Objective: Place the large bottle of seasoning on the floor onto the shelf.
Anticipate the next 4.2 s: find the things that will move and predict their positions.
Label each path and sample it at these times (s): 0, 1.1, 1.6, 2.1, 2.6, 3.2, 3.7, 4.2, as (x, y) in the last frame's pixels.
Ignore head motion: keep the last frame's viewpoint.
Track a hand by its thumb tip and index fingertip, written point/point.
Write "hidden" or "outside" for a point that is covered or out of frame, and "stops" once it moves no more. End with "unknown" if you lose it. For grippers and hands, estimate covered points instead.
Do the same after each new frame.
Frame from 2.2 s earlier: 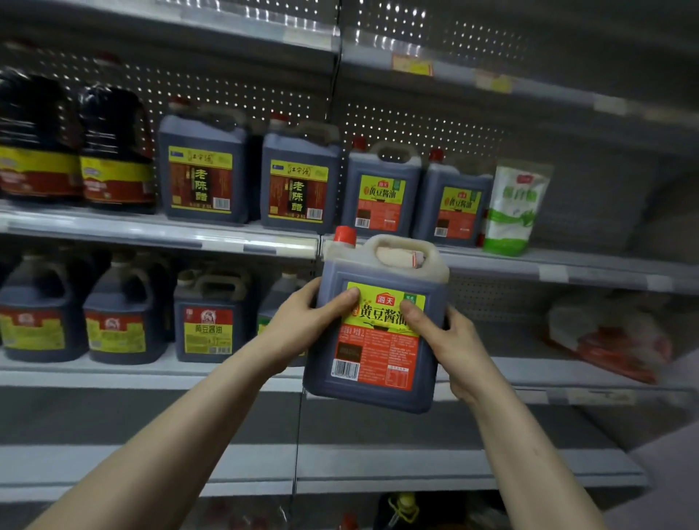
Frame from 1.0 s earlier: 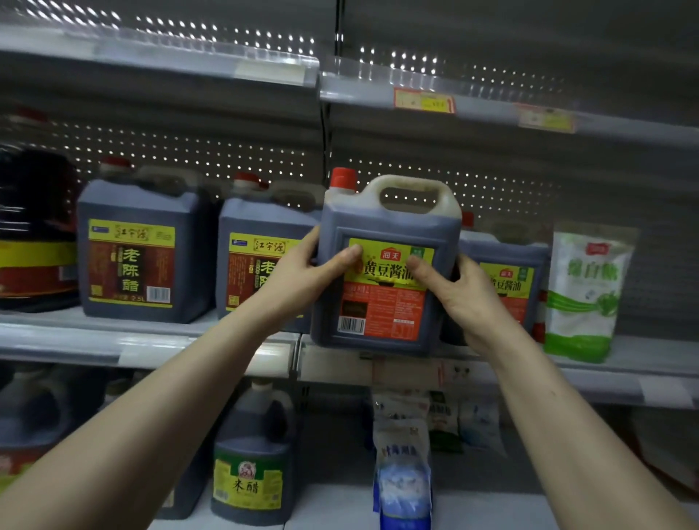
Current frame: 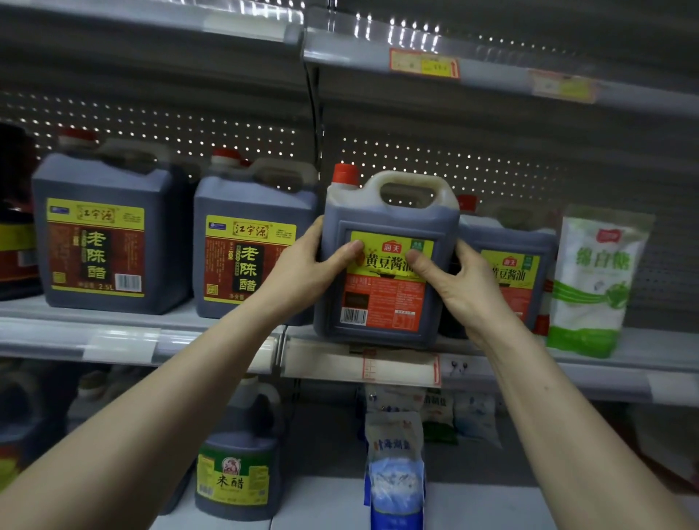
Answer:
left hand: (359, 241)/(349, 218) (364, 309)/(327, 249) (363, 311)/(326, 255) (363, 310)/(325, 261) (354, 315)/(322, 265) (354, 407)/(348, 363) outside outside
right hand: (407, 250)/(418, 236) (397, 291)/(426, 262) (391, 296)/(431, 264) (391, 297)/(433, 277) (400, 312)/(435, 279) (396, 400)/(422, 345) outside outside

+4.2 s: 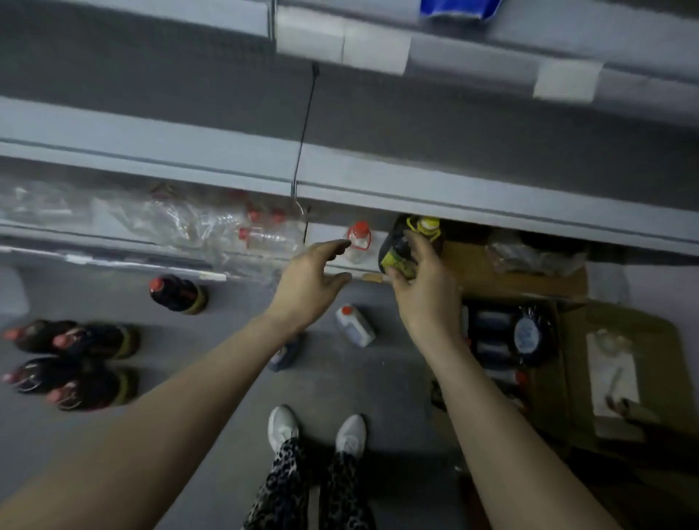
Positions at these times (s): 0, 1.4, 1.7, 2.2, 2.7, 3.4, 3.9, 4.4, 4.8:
soy sauce jug with red cap: (356, 326) (356, 326) (349, 335) (346, 338) (345, 340) (340, 350) (340, 339) (340, 340) outside
left hand: (346, 276)/(346, 242) (338, 332)/(335, 309) (340, 333)/(336, 318) (331, 358)/(325, 331) (332, 338)/(338, 348) (331, 359)/(330, 360) (332, 347)/(327, 349) (337, 341)/(333, 343) (343, 342)/(336, 335)
right hand: (392, 267)/(406, 231) (354, 344)/(376, 331) (361, 340)/(374, 328) (358, 363)/(371, 336) (354, 359)/(364, 341) (350, 364)/(349, 364) (349, 354)/(348, 355) (362, 344)/(364, 346) (379, 344)/(380, 345)

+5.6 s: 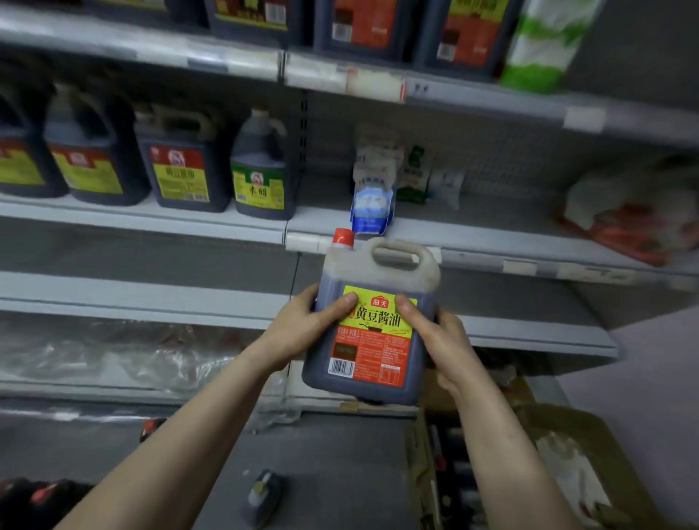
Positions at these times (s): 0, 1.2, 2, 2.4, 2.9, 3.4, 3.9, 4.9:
soy sauce jug with red cap: (374, 322) (475, 62) outside outside outside outside outside outside
left hand: (356, 298)/(348, 296) (457, 46)/(437, 48) outside outside (481, 13)/outside (479, 8)/outside (476, 4)/outside (461, 21)/outside
right hand: (393, 303)/(396, 304) (505, 45)/(498, 55) outside outside outside (501, 5)/outside (494, 5)/outside (483, 22)/outside

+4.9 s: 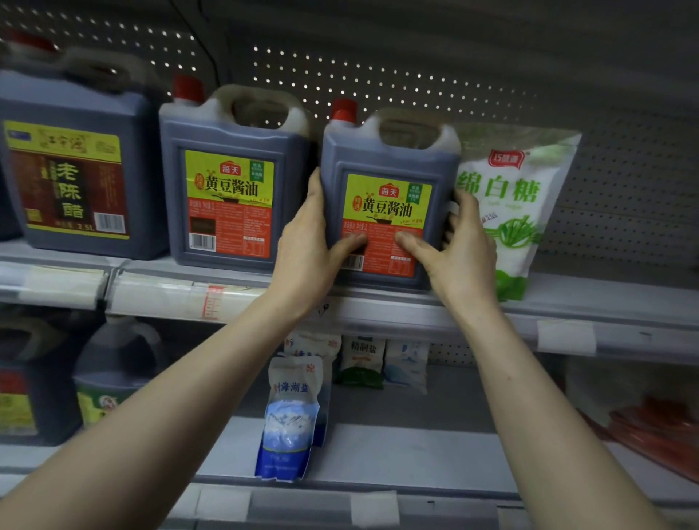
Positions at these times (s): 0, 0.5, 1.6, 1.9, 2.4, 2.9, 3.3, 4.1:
soy sauce jug with red cap: (387, 203) (390, 204) (371, 212) stops
left hand: (364, 232)/(317, 164) (360, 242)/(313, 173) (166, 427)/(156, 337) outside outside outside outside outside
right hand: (393, 233)/(446, 191) (397, 236)/(440, 206) (219, 419)/(274, 331) outside/(128, 487) outside outside outside outside

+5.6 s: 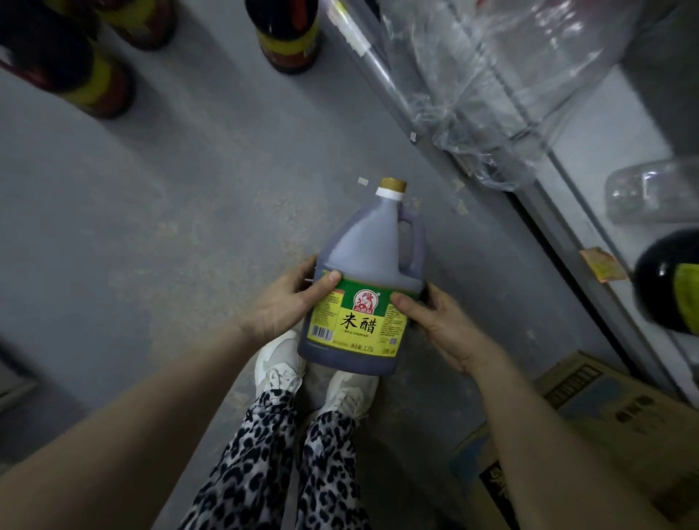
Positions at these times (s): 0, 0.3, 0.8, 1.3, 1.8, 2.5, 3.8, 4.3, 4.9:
rice vinegar jug with gold cap: (363, 290) (389, 293) hidden hidden hidden hidden hidden hidden hidden
right hand: (391, 303)/(390, 283) (430, 311)/(423, 279) unknown

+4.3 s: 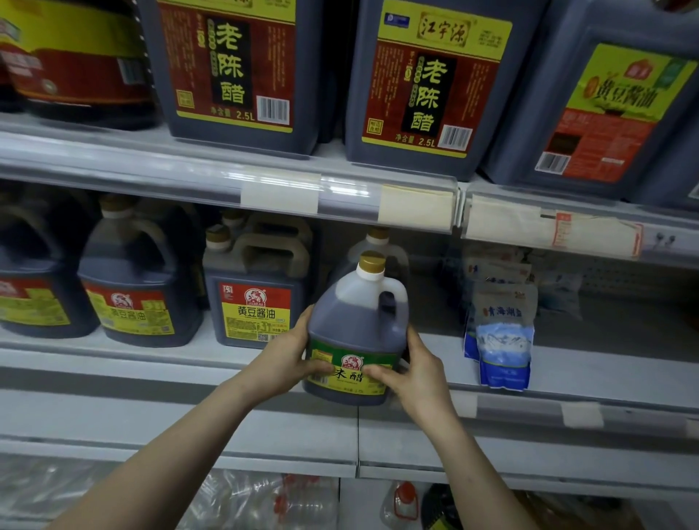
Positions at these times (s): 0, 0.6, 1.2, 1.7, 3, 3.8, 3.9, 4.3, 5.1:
rice vinegar jug with gold cap: (357, 335) (367, 319) (371, 306) (371, 303) (374, 312) (340, 346) (340, 346) (340, 346) hidden
rice vinegar jug with gold cap: (371, 257) (371, 245) (361, 244) hidden (366, 241) (366, 241) hidden hidden hidden
left hand: (331, 364)/(324, 302) (342, 351)/(327, 293) (347, 341)/(334, 299) (346, 339)/(333, 298) (327, 371)/(315, 323) outside outside outside outside
right hand: (364, 367)/(386, 324) (375, 350)/(390, 308) (378, 338)/(392, 308) (377, 335)/(396, 306) (372, 360)/(399, 327) outside/(149, 528) outside outside outside

